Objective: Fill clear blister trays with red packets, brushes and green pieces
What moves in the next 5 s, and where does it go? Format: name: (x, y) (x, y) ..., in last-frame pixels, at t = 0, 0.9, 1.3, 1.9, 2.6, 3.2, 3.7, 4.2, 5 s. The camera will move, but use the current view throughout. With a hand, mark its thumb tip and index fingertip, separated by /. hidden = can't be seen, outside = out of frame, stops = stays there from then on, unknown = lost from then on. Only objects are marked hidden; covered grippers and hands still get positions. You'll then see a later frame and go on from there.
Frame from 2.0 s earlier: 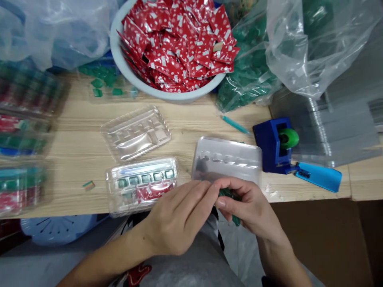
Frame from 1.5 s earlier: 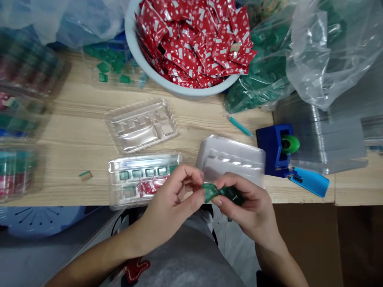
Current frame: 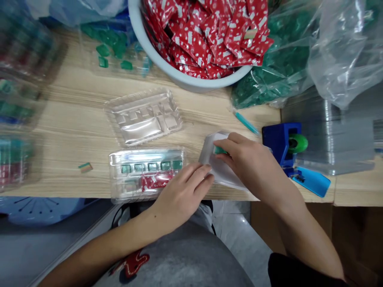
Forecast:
handful of green pieces: hidden (250, 193) (255, 201) (242, 203) (242, 205) (253, 203) (252, 209) (256, 208) (266, 217)
green square piece: (219, 149) (227, 154) stops
green square piece: hidden (231, 179) (226, 193) (219, 182) (211, 185) (238, 183) (232, 185) (239, 189) (236, 187)
left hand: (207, 180)/(212, 177) (217, 183)/(228, 180) (218, 192)/(226, 192) (210, 180)/(220, 180) (194, 168)/(192, 172) (222, 182)/(243, 178) (218, 184)/(247, 192) unknown
right hand: (220, 154)/(216, 150) (229, 193)/(234, 157) (229, 201)/(238, 174) (220, 190)/(221, 180) (215, 194)/(215, 192) (242, 190)/(246, 169) (249, 186)/(239, 180) (258, 188)/(240, 185) (228, 200)/(257, 181)

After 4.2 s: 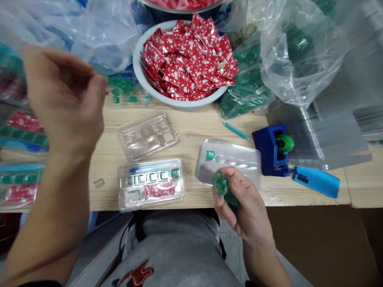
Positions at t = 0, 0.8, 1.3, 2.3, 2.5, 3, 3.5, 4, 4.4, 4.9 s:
handful of green pieces: (228, 193) (231, 196) (232, 194) (234, 191) (232, 195) (239, 199) (234, 215) (246, 193) (254, 178) (251, 185)
green square piece: (220, 183) (212, 178) (246, 160) (233, 161) stops
green square piece: hidden hidden hidden (232, 180) (228, 182) (213, 187) (210, 220) (213, 199) (225, 168) (219, 158)
right hand: (227, 176)/(217, 177) (209, 191)/(214, 165) (245, 165)/(243, 155) (254, 157)/(211, 155) (259, 175)/(215, 150) (216, 198)/(217, 186) (211, 229)/(215, 223) (216, 199)/(218, 193) (225, 175)/(224, 167) (222, 161)/(217, 155)

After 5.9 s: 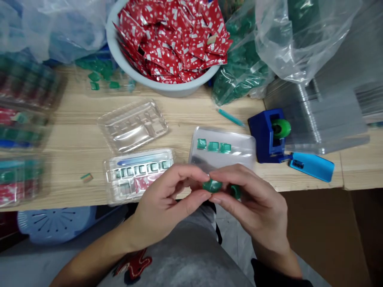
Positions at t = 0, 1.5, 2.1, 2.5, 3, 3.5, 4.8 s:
green square piece: (212, 186) (104, 97) stops
green square piece: hidden (209, 172) (204, 183) (247, 150) (238, 149) stops
left hand: (204, 185)/(207, 182) (206, 179)/(214, 169) (197, 181)/(204, 181) (200, 184)/(213, 177) (191, 177)/(203, 175) (177, 172)/(187, 170) (186, 170)/(188, 174)
right hand: (209, 199)/(208, 177) (214, 180)/(230, 147) (211, 195)/(203, 174) (247, 158)/(239, 144) (270, 111)/(264, 94) unknown

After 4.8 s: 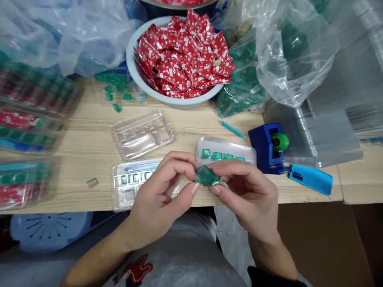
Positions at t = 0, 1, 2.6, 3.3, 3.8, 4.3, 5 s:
green square piece: (209, 178) (248, 163) (252, 161) stops
green square piece: (203, 174) (165, 159) hidden hidden hidden hidden hidden
left hand: (193, 179)/(197, 183) (161, 164)/(156, 163) (88, 182)/(90, 174) (90, 182)/(92, 178) (89, 182)/(92, 179) (90, 183)/(92, 181) (84, 172)/(93, 169)
right hand: (207, 186)/(211, 171) (247, 166)/(242, 159) unknown

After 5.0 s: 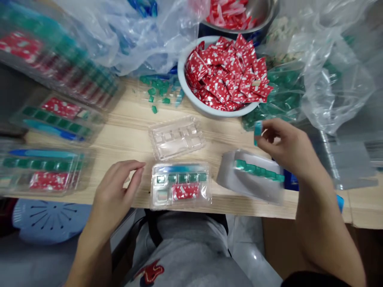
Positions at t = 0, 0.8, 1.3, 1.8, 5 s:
pale blue bowl of red packets: (223, 75) (233, 75) (227, 80) (227, 79) hidden
bunch of blue and teal brushes: hidden hidden hidden (176, 86) (236, 134)
clear tray of loose green pieces: (160, 91) (160, 91) (160, 91) (145, 96) (135, 108)
left hand: (137, 172)/(142, 169) (209, 105)/(207, 107) (172, 83)/(170, 78) (172, 99)/(161, 76) (226, 135)/(235, 126)
right hand: (255, 140)/(255, 135) (241, 108)/(235, 109) (239, 96)/(231, 100) (237, 108)/(237, 103) unknown

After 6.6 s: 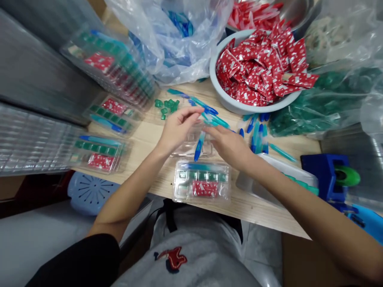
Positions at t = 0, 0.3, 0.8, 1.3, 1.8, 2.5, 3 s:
clear blister tray: (286, 183) (286, 183) (286, 183) (286, 183) (276, 188) (283, 191) (288, 193)
green square piece: (267, 171) (267, 171) (267, 171) (258, 171) (250, 171) (254, 170) (256, 175)
green square piece: (289, 181) (289, 181) (289, 181) (283, 182) (278, 182) (285, 183) (288, 190)
green square piece: (278, 176) (278, 176) (278, 176) (271, 177) (266, 177) (272, 177) (273, 183)
green square piece: (302, 184) (302, 184) (302, 184) (297, 186) (293, 189) (300, 188) (304, 197)
green square piece: (314, 190) (314, 190) (314, 190) (314, 190) (312, 195) (321, 195) (327, 206)
blue and teal pen-shaped brush: (199, 146) (202, 145) (194, 166) (198, 168) stops
left hand: (197, 115)/(203, 113) (168, 139)/(173, 137) (177, 173)/(183, 165) (177, 171)/(189, 157) (282, 210)/(271, 206) (294, 215)/(282, 216) (277, 183)/(280, 179)
right hand: (211, 141)/(201, 133) (200, 142)/(200, 145) (196, 171)/(197, 169) (264, 172)/(251, 162) (297, 219)/(316, 198) (316, 230)/(339, 215) (323, 224)/(322, 208)

